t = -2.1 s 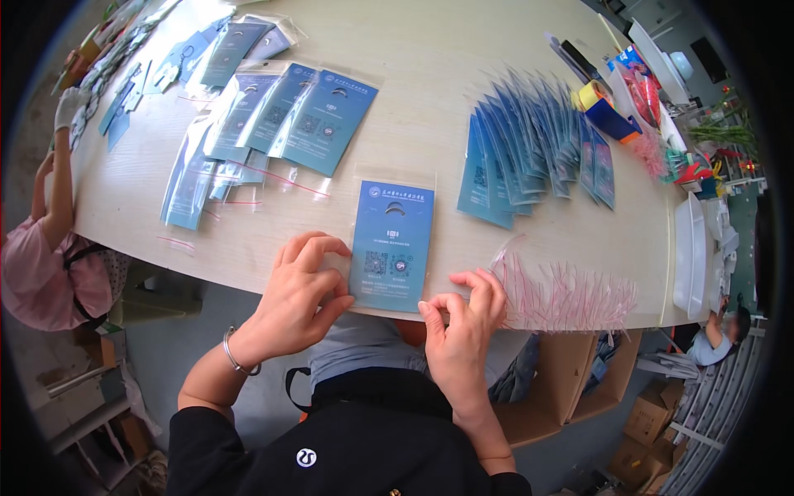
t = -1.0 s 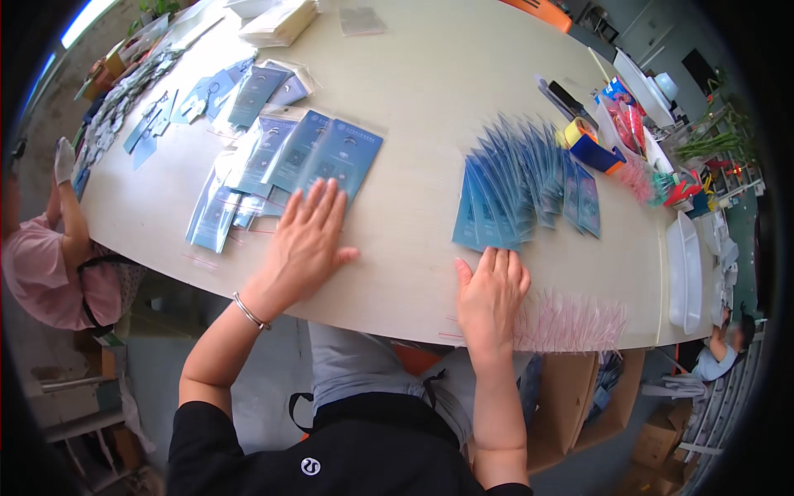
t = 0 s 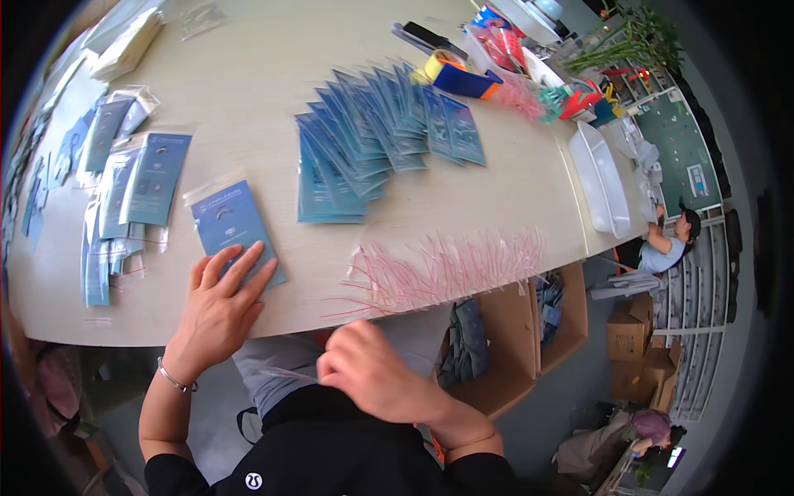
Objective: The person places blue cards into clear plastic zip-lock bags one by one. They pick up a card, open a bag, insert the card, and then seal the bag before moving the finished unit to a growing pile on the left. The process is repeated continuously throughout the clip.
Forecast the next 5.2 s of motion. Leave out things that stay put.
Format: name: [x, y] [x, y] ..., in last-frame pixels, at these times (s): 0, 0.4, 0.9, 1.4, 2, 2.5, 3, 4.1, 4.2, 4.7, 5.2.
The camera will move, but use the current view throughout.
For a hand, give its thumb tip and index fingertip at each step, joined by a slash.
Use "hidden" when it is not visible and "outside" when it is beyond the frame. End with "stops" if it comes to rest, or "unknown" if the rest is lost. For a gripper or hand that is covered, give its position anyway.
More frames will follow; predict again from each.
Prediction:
blue card in clear bag: [238, 233] [238, 234] [243, 264] [260, 266] [260, 269] [263, 268] [261, 245] [304, 190] stops
blue card in clear bag: [156, 179] [156, 179] [156, 179] [156, 179] [156, 179] [156, 179] [156, 179] [221, 245] [224, 244] stops
thin red and clear peel strip: [293, 374] [544, 260] hidden hidden hidden hidden hidden hidden hidden hidden hidden
thin red and clear peel strip: hidden hidden hidden [145, 240] [145, 240] [145, 240] [145, 240] [268, 314] [269, 313] [263, 312] [265, 335]
left hand: [254, 305]/[269, 265] [251, 304]/[267, 263] [257, 335]/[274, 298] [246, 351]/[235, 335] [246, 335]/[237, 331] [247, 332]/[238, 325] [275, 346]/[269, 290] [255, 306]/[264, 262] [254, 303]/[262, 260] unknown
right hand: [325, 378]/[331, 374] [548, 261]/[550, 262] [335, 330]/[314, 311] [308, 330]/[309, 322] [310, 321]/[321, 317] [310, 318]/[323, 313] [296, 307]/[293, 274] [284, 310]/[280, 295] [283, 312]/[283, 299] [280, 317]/[276, 298] [276, 356]/[282, 349]

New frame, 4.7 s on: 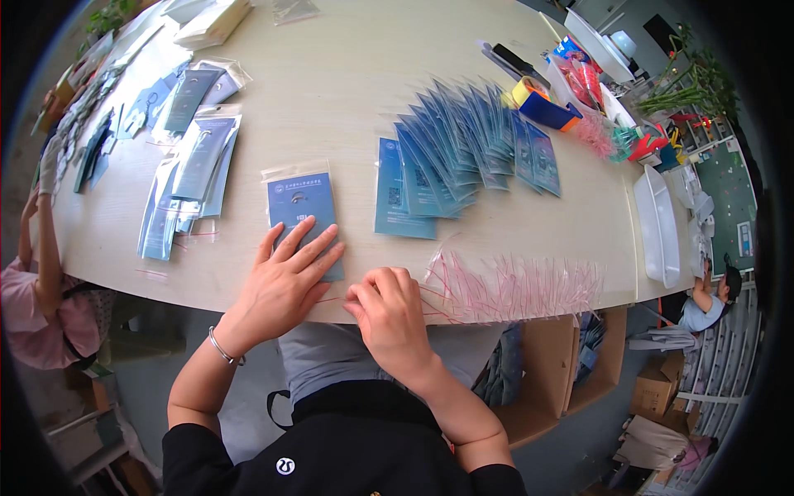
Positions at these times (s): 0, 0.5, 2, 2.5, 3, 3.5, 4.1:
blue card in clear bag: [312, 223] [313, 221] [320, 257] [321, 257] [320, 255] [317, 253] [383, 182]
thin red and clear peel strip: [331, 299] [328, 322] hidden hidden hidden hidden hidden
right hand: [350, 307]/[351, 287] [337, 343]/[346, 337] [358, 325]/[364, 318] [365, 317]/[375, 316] [367, 313]/[379, 313] [355, 317]/[351, 295] [391, 247]/[416, 214]

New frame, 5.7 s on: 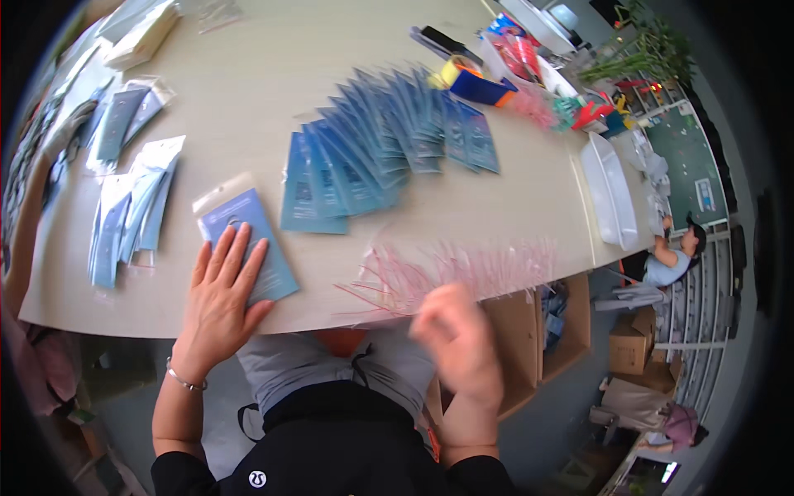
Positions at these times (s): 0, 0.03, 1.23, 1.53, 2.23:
blue card in clear bag: [249, 246] [253, 244] [274, 265] stops
thin red and clear peel strip: [403, 324] [470, 305] hidden hidden hidden
left hand: [274, 299]/[270, 237] [269, 300]/[264, 239] [260, 350]/[255, 323] [256, 340]/[245, 331] [253, 328]/[244, 322]
right hand: [428, 320]/[433, 320] [470, 291]/[474, 294] [322, 331]/[316, 317] [317, 329]/[322, 320] [318, 324]/[332, 314]

